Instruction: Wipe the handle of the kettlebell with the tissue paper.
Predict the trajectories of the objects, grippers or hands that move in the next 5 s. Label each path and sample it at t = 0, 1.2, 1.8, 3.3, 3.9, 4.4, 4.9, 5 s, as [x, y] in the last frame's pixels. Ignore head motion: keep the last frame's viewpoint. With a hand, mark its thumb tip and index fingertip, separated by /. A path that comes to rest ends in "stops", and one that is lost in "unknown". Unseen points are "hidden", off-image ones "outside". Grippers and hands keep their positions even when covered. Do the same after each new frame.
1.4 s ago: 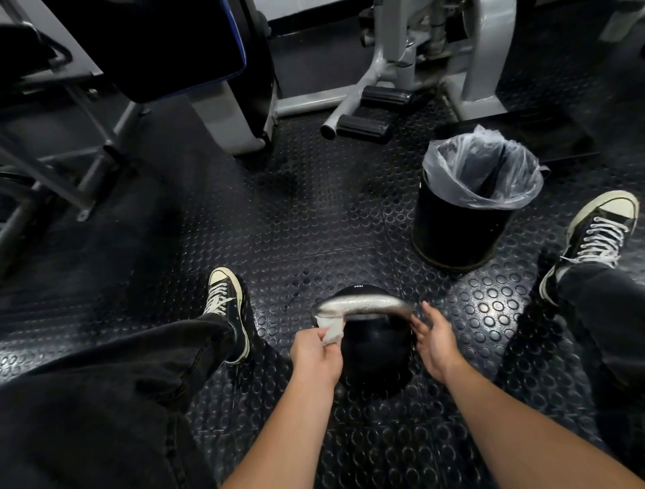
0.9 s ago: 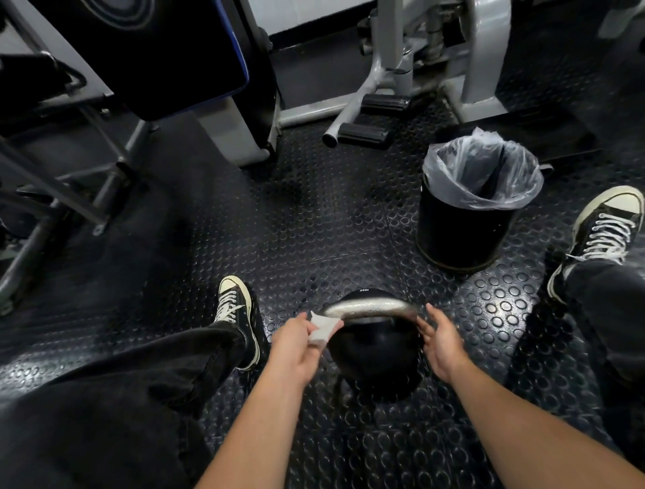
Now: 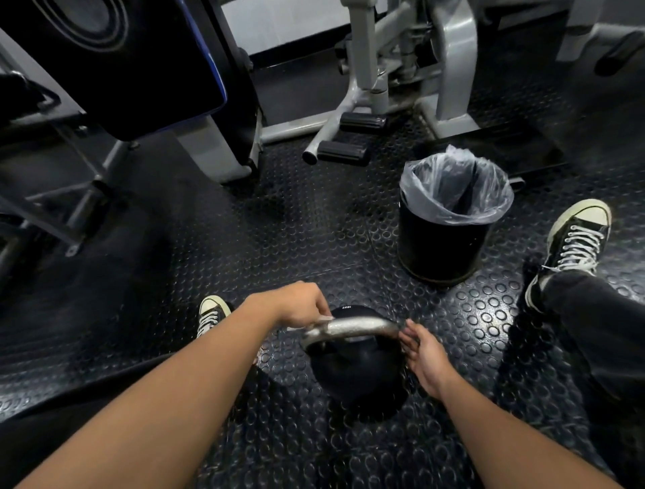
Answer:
white tissue paper: [314, 322] [325, 324] [320, 324] [324, 325] [331, 324] [329, 325] [324, 326] [330, 325]
left hand: [317, 318]/[329, 325] [305, 326]/[329, 328] [302, 326]/[328, 327] [305, 363]/[321, 307] [313, 363]/[329, 307] [309, 363]/[326, 307] [307, 363]/[323, 309] [311, 362]/[329, 307]

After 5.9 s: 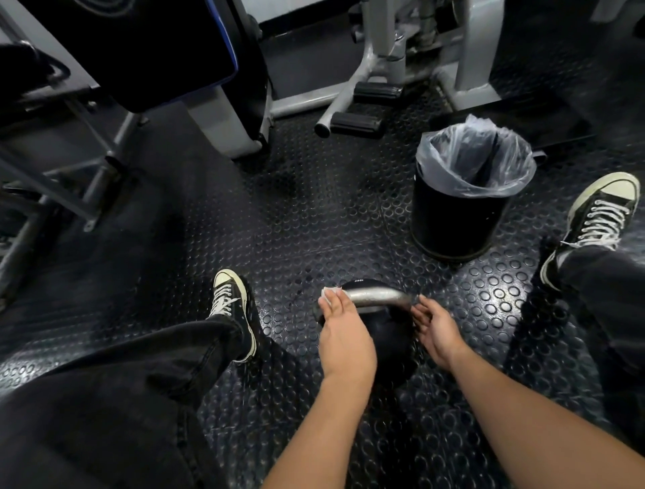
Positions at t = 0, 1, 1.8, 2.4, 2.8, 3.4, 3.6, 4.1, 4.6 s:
white tissue paper: [332, 291] [362, 313] [351, 311] [345, 304] [339, 309] [341, 321] [345, 319] stops
left hand: [341, 327]/[332, 283] [345, 319]/[305, 311] [340, 320]/[335, 303] [339, 313]/[337, 300] [332, 321]/[338, 313] [340, 315]/[332, 324] [346, 336]/[337, 320] [345, 325]/[344, 319] [346, 335]/[336, 322]

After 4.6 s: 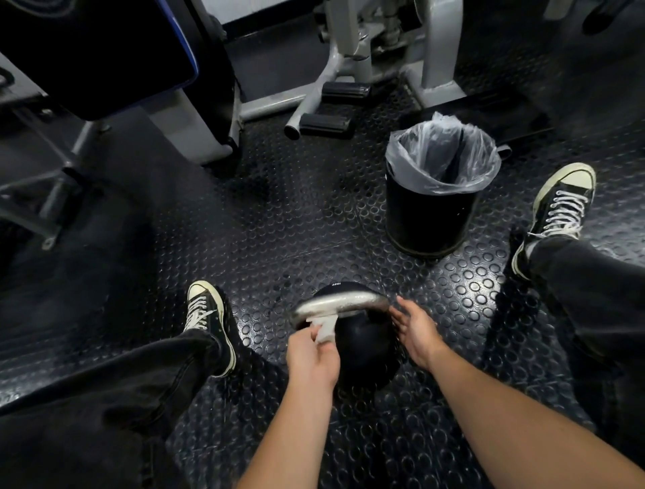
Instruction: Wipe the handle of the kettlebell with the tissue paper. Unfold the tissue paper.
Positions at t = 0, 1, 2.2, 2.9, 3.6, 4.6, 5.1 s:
white tissue paper: [324, 329] [291, 305] outside outside hidden hidden outside
left hand: [324, 342]/[312, 330] [291, 317]/[246, 278] outside outside unknown
right hand: [398, 300]/[391, 296] [396, 299]/[391, 298] outside unknown

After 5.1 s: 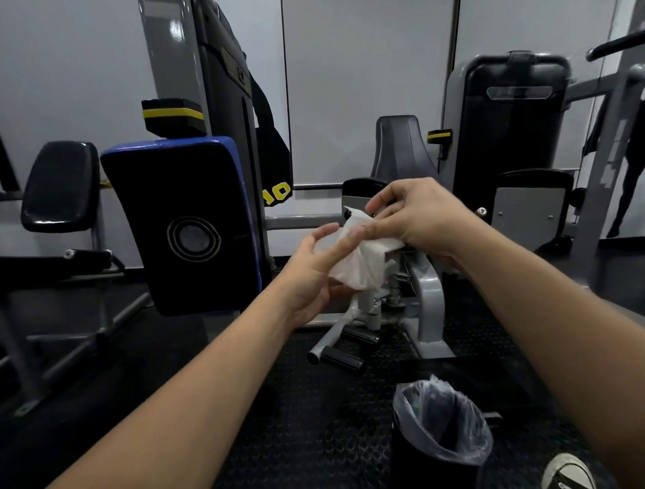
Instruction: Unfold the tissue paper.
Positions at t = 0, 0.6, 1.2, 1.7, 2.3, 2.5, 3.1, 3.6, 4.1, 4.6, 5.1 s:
white tissue paper: [361, 254] [357, 239] [383, 243] [380, 283] [349, 275] [360, 276] [362, 269] [369, 255] [353, 281] [362, 256] [361, 253]
left hand: [361, 230]/[351, 231] [292, 270]/[337, 281] [343, 260]/[347, 259] [359, 249]/[365, 261] [359, 275]/[353, 235] [353, 268]/[345, 237] [357, 266]/[357, 258] [331, 226]/[348, 213] [346, 280]/[345, 270] [367, 244]/[361, 235] [341, 238]/[339, 232]
right hand: [353, 234]/[368, 215] [372, 185]/[377, 176] [425, 217]/[422, 204] [386, 247]/[394, 214] [374, 282]/[370, 273] [383, 265]/[383, 262] [379, 279]/[374, 262] [387, 244]/[398, 245] [378, 283]/[373, 275] [372, 221]/[360, 227] [374, 233]/[360, 235]

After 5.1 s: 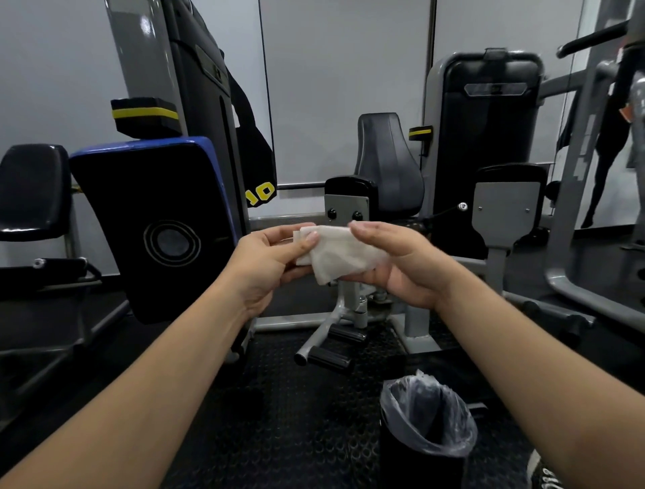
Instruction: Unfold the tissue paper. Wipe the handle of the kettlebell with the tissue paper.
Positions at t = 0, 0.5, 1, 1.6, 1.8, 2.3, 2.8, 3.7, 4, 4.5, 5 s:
white tissue paper: [338, 253] [340, 346] outside outside outside outside outside outside outside outside outside
left hand: [316, 238]/[316, 232] [327, 332]/[328, 323] outside outside outside outside outside outside outside outside outside
right hand: [349, 232]/[337, 235] [346, 350]/[337, 324] outside outside outside outside outside outside outside outside outside

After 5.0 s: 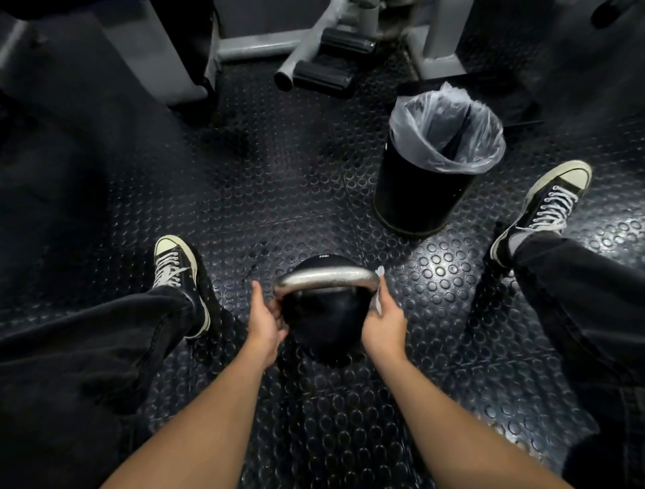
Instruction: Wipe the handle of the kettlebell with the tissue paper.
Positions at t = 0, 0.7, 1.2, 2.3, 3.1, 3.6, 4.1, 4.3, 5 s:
white tissue paper: [379, 286] [378, 295] [371, 298] [343, 296] [356, 297] [363, 297] [390, 255] [381, 271] [387, 279]
left hand: [257, 281]/[291, 288] [257, 281]/[292, 289] [259, 281]/[294, 290] [252, 283]/[292, 295] [243, 284]/[291, 295] stops
right hand: [373, 310]/[380, 277] [371, 315]/[380, 281] [357, 321]/[382, 291] [357, 296]/[364, 289] unknown

